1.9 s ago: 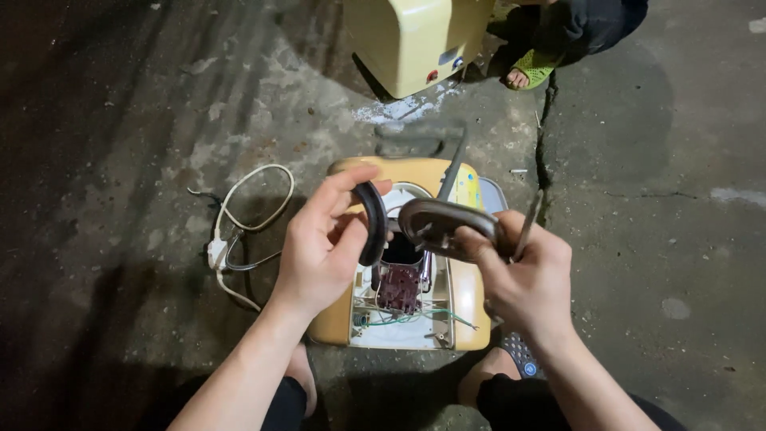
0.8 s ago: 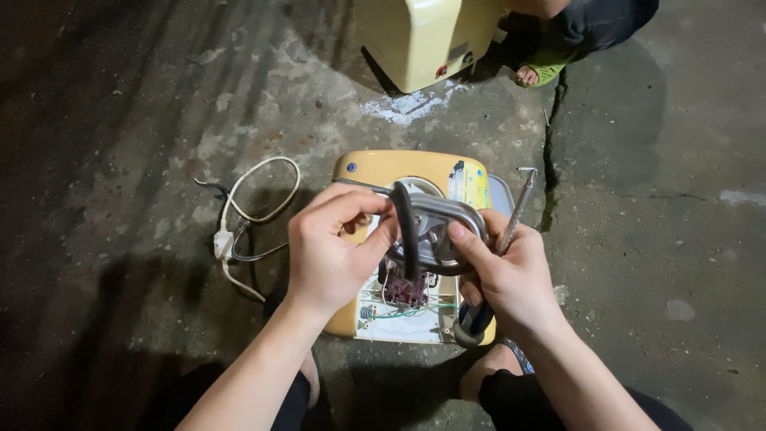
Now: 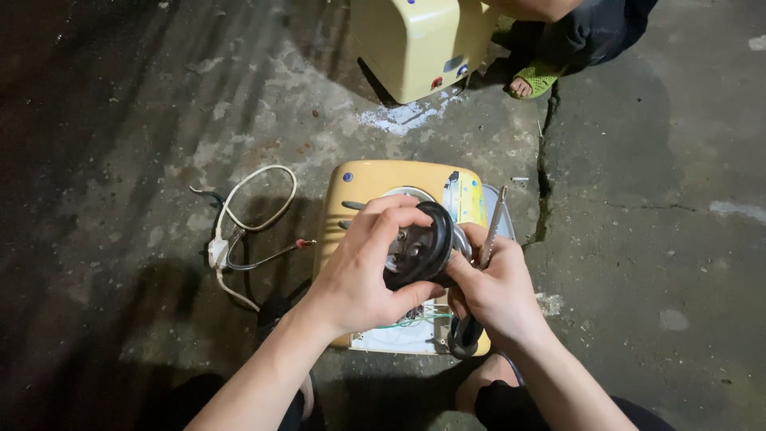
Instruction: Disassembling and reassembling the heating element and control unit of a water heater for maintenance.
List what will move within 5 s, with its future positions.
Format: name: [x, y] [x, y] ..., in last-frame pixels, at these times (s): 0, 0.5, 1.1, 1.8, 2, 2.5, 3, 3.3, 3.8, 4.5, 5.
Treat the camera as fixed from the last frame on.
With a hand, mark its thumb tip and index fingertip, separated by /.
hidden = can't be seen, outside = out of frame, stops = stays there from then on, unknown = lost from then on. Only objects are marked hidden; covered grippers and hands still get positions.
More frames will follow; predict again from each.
metal heating element with oval flange: [421, 249] [427, 255] [425, 257] [423, 255] [419, 258] [428, 263] [432, 251] [430, 252] [423, 244] [433, 234] [430, 250]
black oval rubber gasket: [419, 245] [414, 246] [408, 230] [337, 196] [408, 241] [400, 250] [429, 243] [424, 247] [411, 237] [421, 237] [420, 257]
screwdriver with gray and blue handle: [481, 271] [481, 270] [481, 269] [484, 265] [487, 266] [496, 266] [498, 260] [498, 259] [497, 260] [501, 255] [495, 259]
left hand: [435, 292]/[430, 216] [429, 275]/[424, 212] [404, 243]/[423, 206] [306, 165]/[329, 157] [370, 198]/[400, 191] [393, 210]/[419, 220] [448, 298]/[422, 187] [450, 313]/[420, 185] [433, 292]/[408, 178] [452, 289]/[404, 186] [426, 241]/[404, 198]
right hand: [439, 249]/[437, 252] [438, 251]/[437, 251] [438, 254]/[438, 256] [440, 250]/[441, 256] [441, 249]/[442, 256] [451, 252]/[455, 261] [459, 242]/[459, 253] [461, 235]/[459, 252] [458, 243]/[451, 242] [462, 238]/[470, 193] [437, 259]/[459, 195]

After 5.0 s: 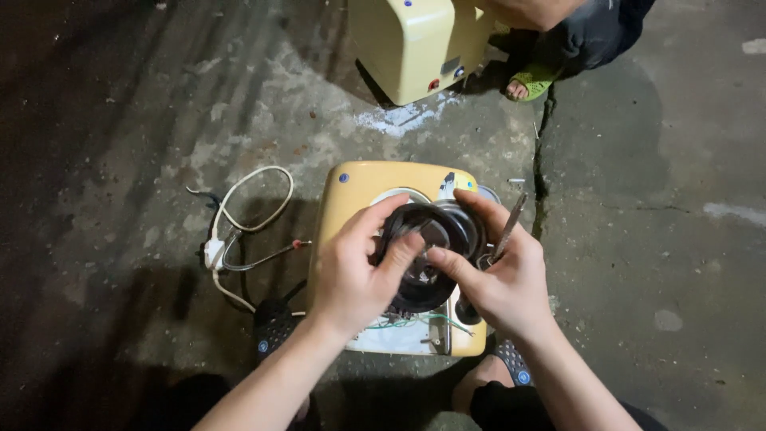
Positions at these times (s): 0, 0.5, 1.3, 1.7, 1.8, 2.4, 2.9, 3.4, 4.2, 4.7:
metal heating element with oval flange: [429, 249] [414, 268] [409, 273] [402, 272] [401, 269] [397, 293] [398, 269] [407, 260] [414, 269] [416, 271]
black oval rubber gasket: [419, 256] [412, 278] [405, 279] [397, 278] [397, 275] [405, 295] [405, 271] [412, 259] [416, 265] [421, 267]
screwdriver with gray and blue handle: [494, 259] [481, 259] [475, 256] [471, 257] [471, 252] [459, 262] [481, 250] [470, 251] [465, 246] [455, 242]
left hand: [425, 240]/[403, 197] [408, 234]/[408, 219] [397, 216]/[400, 220] [392, 208]/[398, 215] [393, 211]/[397, 219] [399, 217]/[406, 231] [385, 197]/[397, 220] [372, 187]/[387, 213] [400, 230]/[408, 212] [403, 225]/[402, 215]
right hand: [436, 258]/[458, 194] [439, 261]/[430, 209] [437, 236]/[427, 223] [430, 240]/[418, 226] [428, 242]/[417, 228] [421, 256]/[406, 247] [442, 245]/[426, 219] [430, 242]/[433, 208] [429, 248]/[435, 239] [428, 245]/[433, 231]

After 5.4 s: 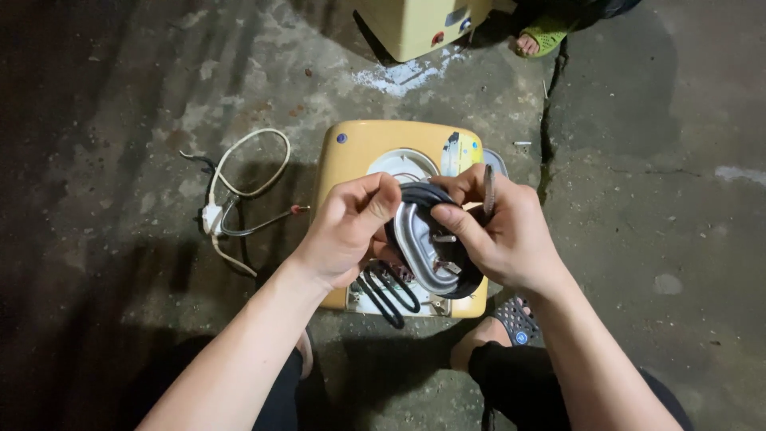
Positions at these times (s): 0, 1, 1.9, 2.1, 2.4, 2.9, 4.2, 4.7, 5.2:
metal heating element with oval flange: [431, 245] [442, 234] [426, 241] [416, 244] [409, 242] [414, 208] [415, 200] [414, 192] [414, 187]
black oval rubber gasket: [436, 239] [446, 228] [430, 236] [425, 240] [428, 240] [453, 221] [446, 188] [431, 182] [407, 189]
screwdriver with gray and blue handle: [487, 210] [512, 198] [490, 208] [487, 211] [486, 213] [501, 208] [491, 233] [482, 230] [476, 233]
left hand: [397, 180]/[402, 207] [400, 173]/[404, 197] [394, 161]/[385, 201] [394, 163]/[386, 194] [400, 168]/[392, 193] [368, 150]/[393, 168] [387, 188]/[399, 164] [383, 185]/[393, 158] [389, 184]/[378, 169]
right hand: [436, 209]/[453, 209] [439, 207]/[462, 199] [431, 191]/[450, 201] [427, 196]/[445, 204] [427, 195]/[446, 204] [456, 173]/[469, 194] [469, 177]/[453, 192] [470, 168]/[455, 180] [447, 193]/[444, 188]

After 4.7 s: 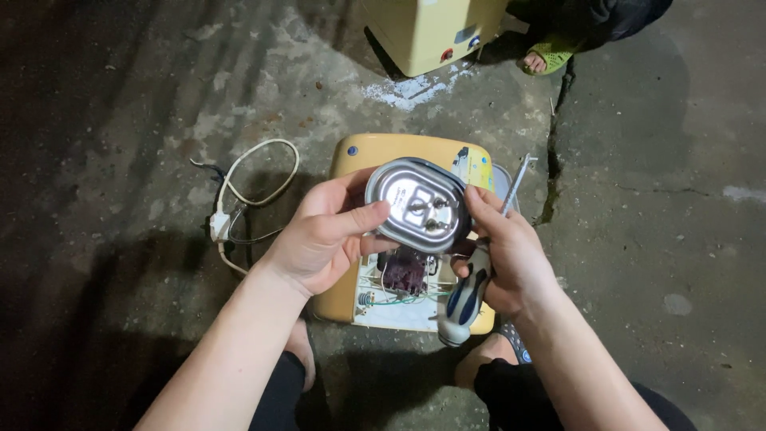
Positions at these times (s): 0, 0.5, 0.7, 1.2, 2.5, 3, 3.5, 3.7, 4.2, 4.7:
metal heating element with oval flange: [419, 207] [419, 203] [426, 199] [420, 209] [419, 203] [412, 210] [424, 205] [426, 199] [425, 217] [428, 224]
black oval rubber gasket: [436, 198] [412, 204] [416, 205] [417, 211] [414, 205] [392, 211] [406, 198] [439, 201] [426, 213] [437, 222]
screwdriver with gray and blue handle: [485, 245] [480, 249] [482, 243] [482, 249] [462, 239] [439, 248] [443, 238] [477, 223] [477, 245] [474, 258]
left hand: [389, 200]/[399, 174] [395, 199]/[384, 185] [399, 193]/[385, 180] [392, 203]/[381, 179] [378, 185]/[379, 175] [392, 164]/[381, 188] [420, 205]/[397, 208] [434, 216]/[409, 210] [394, 181]/[398, 173] [399, 184]/[403, 175]
right hand: [474, 185]/[459, 196] [451, 208]/[448, 204] [449, 209]/[447, 198] [442, 222]/[450, 201] [442, 216]/[447, 191] [420, 225]/[423, 201] [426, 220]/[431, 191] [442, 216]/[455, 187] [435, 224]/[441, 211] [432, 220]/[448, 220]

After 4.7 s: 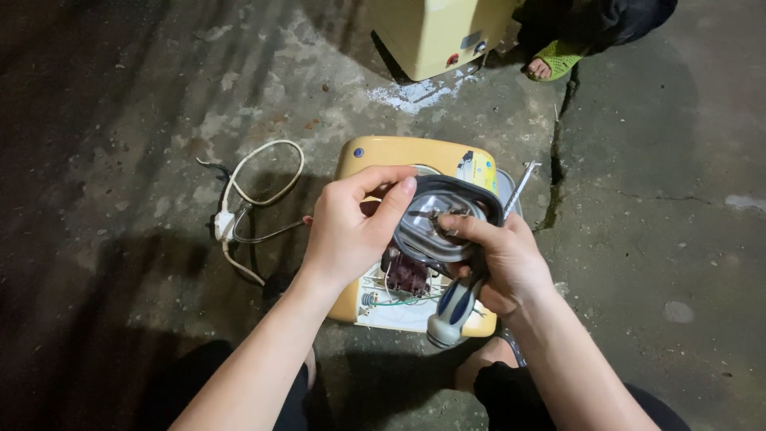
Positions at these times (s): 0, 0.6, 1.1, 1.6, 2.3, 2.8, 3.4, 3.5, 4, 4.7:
metal heating element with oval flange: [438, 221] [419, 212] [425, 203] [434, 212] [415, 227] [415, 217] [418, 210] [411, 208] [414, 204] [423, 203]
black oval rubber gasket: [446, 220] [499, 229] [539, 259] [525, 266] [504, 268] [439, 192] [415, 202] [407, 205] [413, 204] [423, 205]
screwdriver with gray and blue handle: [482, 256] [496, 250] [509, 235] [486, 224] [475, 240] [490, 256] [481, 251] [482, 251] [486, 247] [491, 242]
left hand: [411, 181]/[414, 173] [391, 173]/[396, 167] [403, 177]/[418, 172] [457, 223]/[450, 211] [444, 247]/[448, 219] [410, 184]/[404, 191] [395, 190]/[388, 172] [389, 188]/[385, 167] [382, 170]/[382, 160] [379, 166]/[392, 176]
right hand: [441, 218]/[457, 218] [441, 213]/[477, 229] [480, 177]/[485, 215] [511, 158]/[451, 174] [415, 216]/[427, 189] [499, 168]/[446, 198] [466, 189]/[445, 193] [453, 198]/[443, 193] [454, 208]/[456, 180] [458, 196]/[461, 183]

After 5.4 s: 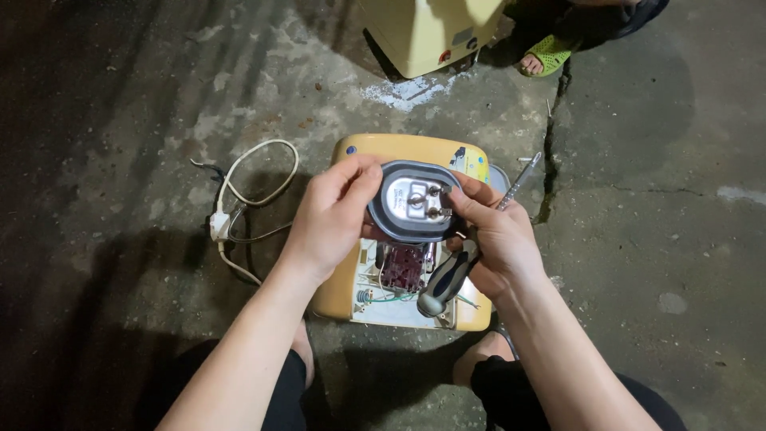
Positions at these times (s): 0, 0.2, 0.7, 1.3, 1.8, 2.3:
screwdriver with gray and blue handle: [476, 239] [477, 238] [483, 237] [486, 233] stops
left hand: [375, 166]/[392, 169] [373, 168]/[393, 159] [376, 168]/[386, 159] [365, 158]/[386, 157] [389, 178]/[389, 155] [382, 176]/[383, 150]
right hand: [450, 187]/[451, 179] [453, 186]/[454, 176] [452, 190]/[456, 167] [451, 194]/[457, 168] [450, 195]/[460, 166] [437, 208]/[443, 189]

